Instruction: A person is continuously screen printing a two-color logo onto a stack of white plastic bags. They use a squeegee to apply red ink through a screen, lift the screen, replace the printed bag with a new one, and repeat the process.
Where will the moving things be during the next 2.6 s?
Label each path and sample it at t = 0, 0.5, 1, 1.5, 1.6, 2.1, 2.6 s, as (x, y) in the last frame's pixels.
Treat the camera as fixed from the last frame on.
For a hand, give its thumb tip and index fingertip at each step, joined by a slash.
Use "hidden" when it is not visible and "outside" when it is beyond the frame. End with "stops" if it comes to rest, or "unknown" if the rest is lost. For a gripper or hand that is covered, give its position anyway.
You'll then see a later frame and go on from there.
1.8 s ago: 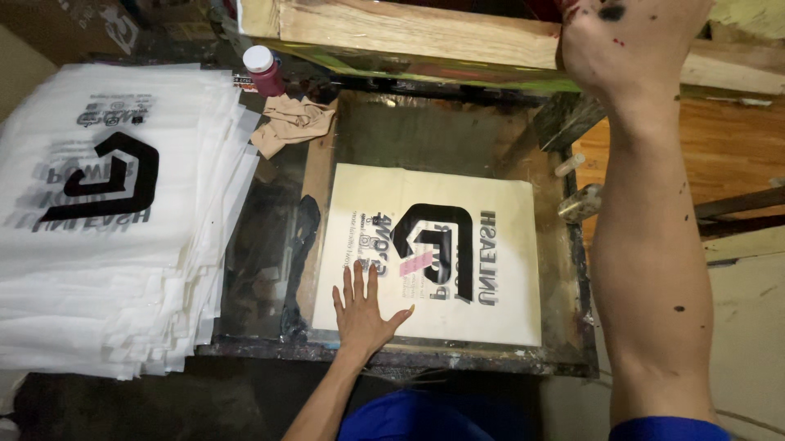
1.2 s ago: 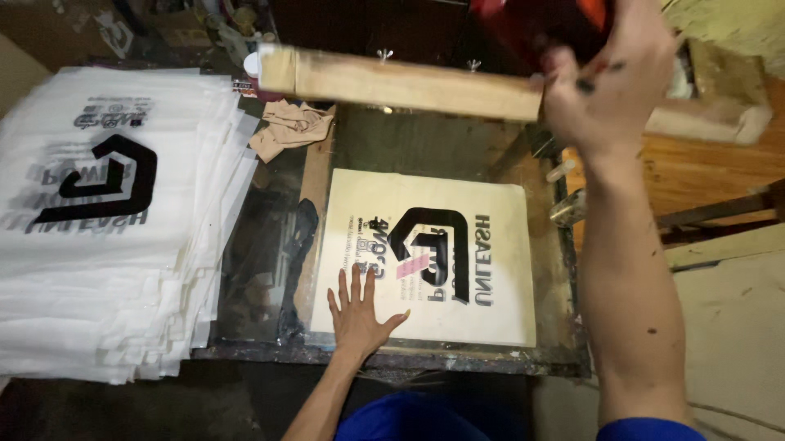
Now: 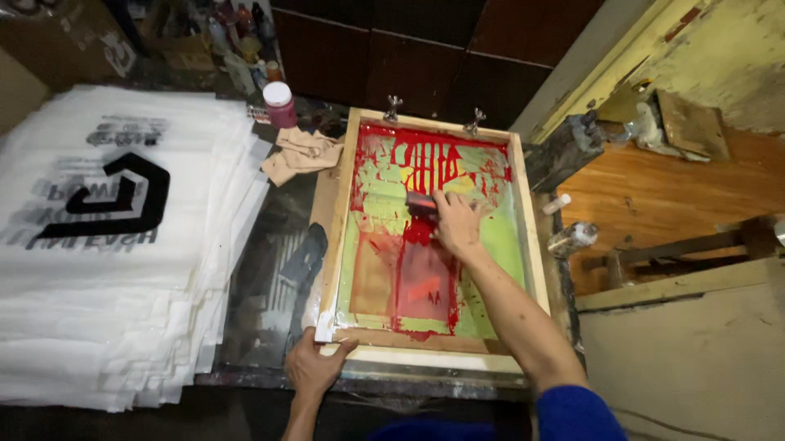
wooden screen printing frame: (432, 235) (429, 230) (431, 233) (433, 229) (435, 226) (452, 214) (516, 121)
ink-stained squeegee: (432, 205) (429, 278) (430, 232) (420, 303) (427, 254) (489, 304) (617, 84)
white plastic bag with logo: hidden hidden hidden hidden hidden (421, 343) (439, 280)
left hand: (354, 343)/(323, 346) (356, 344)/(319, 350) (355, 343)/(320, 349) (355, 343)/(319, 344) (352, 343)/(318, 341) (347, 305)/(323, 291) (358, 254)/(366, 236)
right hand: (439, 221)/(435, 196) (451, 292)/(425, 260) (432, 253)/(436, 224) (442, 312)/(425, 292) (438, 255)/(434, 245) (505, 320)/(506, 290) (607, 126)/(645, 79)

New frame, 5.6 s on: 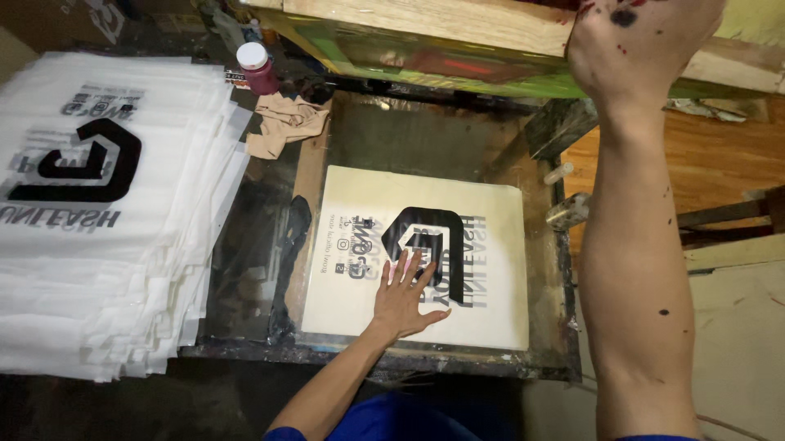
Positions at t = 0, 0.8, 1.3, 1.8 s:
wooden screen printing frame: (503, 43) (418, 207) (416, 196) (417, 203)
ink-stained squeegee: hidden (419, 185) (408, 282) (407, 244)
left hand: (448, 312)/(434, 261) (333, 317)/(306, 316) (333, 320)/(300, 325) (331, 322)/(300, 329)
right hand: outside/(657, 12) (434, 213)/(423, 185) (425, 290)/(412, 271) (418, 252)/(417, 237)

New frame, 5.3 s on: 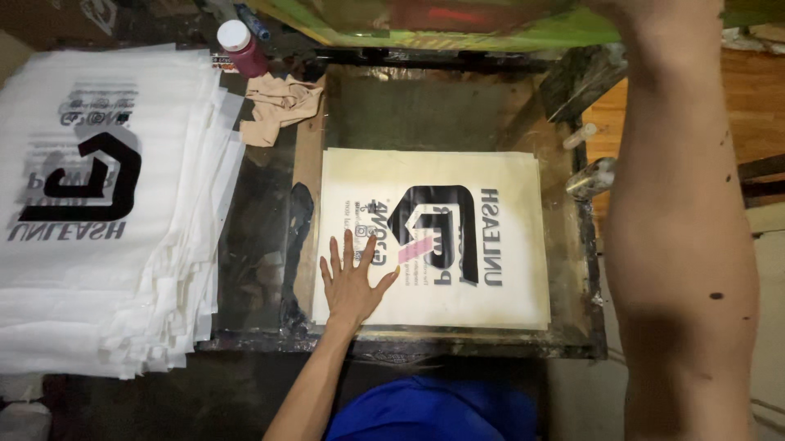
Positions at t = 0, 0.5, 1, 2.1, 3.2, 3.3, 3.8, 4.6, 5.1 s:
wooden screen printing frame: hidden hidden (448, 145) (473, 104) (420, 151) (420, 158) (424, 188) (421, 174) (422, 189)
ink-stained squeegee: hidden hidden (509, 115) (517, 30) (506, 144) (480, 220) (419, 154) (422, 268) (429, 276)
white plastic bag with logo: (429, 239) (425, 245) (426, 260) (430, 247) (422, 268) (418, 291) hidden hidden hidden
left hand: (397, 274)/(373, 238) (377, 272)/(357, 246) (372, 302)/(349, 253) (422, 280)/(411, 235) (383, 289)/(370, 240) (366, 290)/(347, 250) (350, 314)/(314, 318) (353, 313)/(317, 314) (345, 311)/(310, 324)

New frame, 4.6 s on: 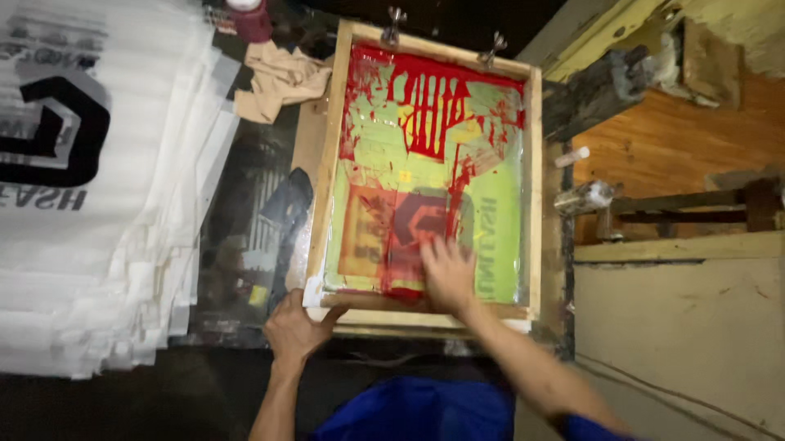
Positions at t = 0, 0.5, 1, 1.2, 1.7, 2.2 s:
wooden screen printing frame: (429, 175) (436, 191) (501, 161) (465, 180) (432, 183) (439, 192)
ink-stained squeegee: (423, 269) (434, 279) (590, 185) (510, 270) (415, 275) (434, 290)
left hand: (347, 310)/(306, 308) (345, 309)/(305, 320) (308, 233)/(318, 222) (322, 289)/(310, 267) (331, 308)/(302, 309) (331, 303)/(313, 302)
right hand: (423, 263)/(426, 247) (447, 297)/(444, 273) (584, 200)/(616, 179) (516, 280)/(528, 247) (432, 283)/(422, 251) (448, 300)/(449, 274)

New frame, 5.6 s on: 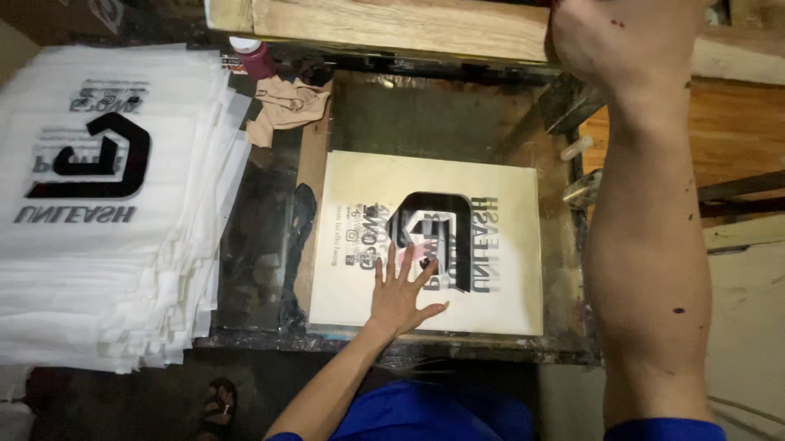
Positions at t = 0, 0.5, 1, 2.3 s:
left hand: (446, 308)/(435, 261) (450, 306)/(439, 259) (437, 291)/(420, 249) (343, 310)/(312, 311)

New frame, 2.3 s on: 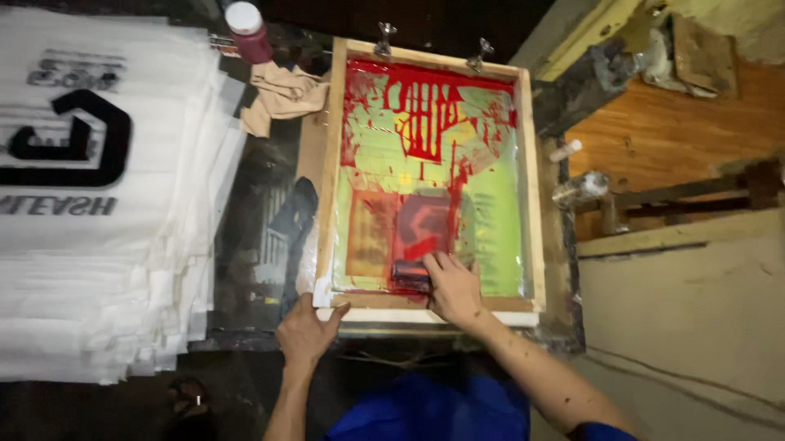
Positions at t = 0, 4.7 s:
white plastic bag with logo: (71, 147) (443, 251)
left hand: (349, 309)/(316, 312) (452, 314)/(436, 275)

